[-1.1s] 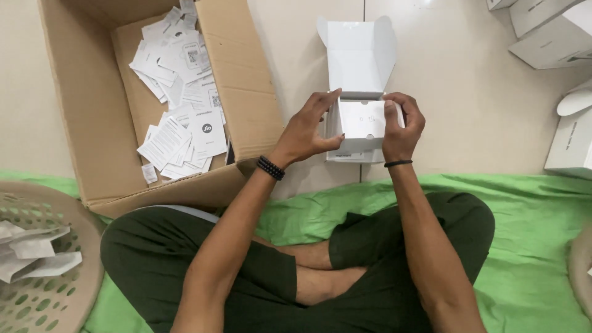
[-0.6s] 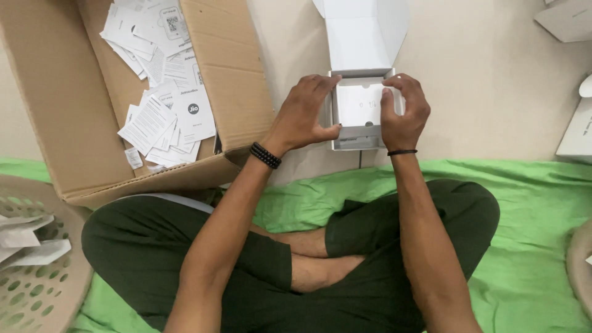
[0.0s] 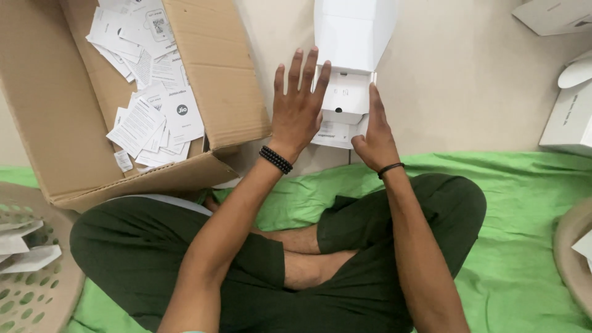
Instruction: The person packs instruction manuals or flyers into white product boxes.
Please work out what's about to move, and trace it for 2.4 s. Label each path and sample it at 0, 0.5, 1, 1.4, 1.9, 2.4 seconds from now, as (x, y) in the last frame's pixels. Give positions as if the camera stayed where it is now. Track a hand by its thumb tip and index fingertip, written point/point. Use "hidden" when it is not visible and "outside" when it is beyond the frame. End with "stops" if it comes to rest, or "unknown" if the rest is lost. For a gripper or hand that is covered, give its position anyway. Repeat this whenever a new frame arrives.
white Jio product box with hinged lid: (344, 107) (346, 117) (342, 115) (338, 116) (341, 119) (393, 105)
left hand: (319, 112)/(327, 65) (323, 54)/(305, 33) (279, 60)/(301, 29) (284, 69)/(308, 52) (329, 116)/(296, 74) (323, 136)/(311, 95)
right hand: (360, 137)/(376, 85) (407, 51)/(396, 38) (474, 60)/(415, 31) (442, 69)/(393, 56) (364, 115)/(391, 72) (409, 117)/(449, 108)

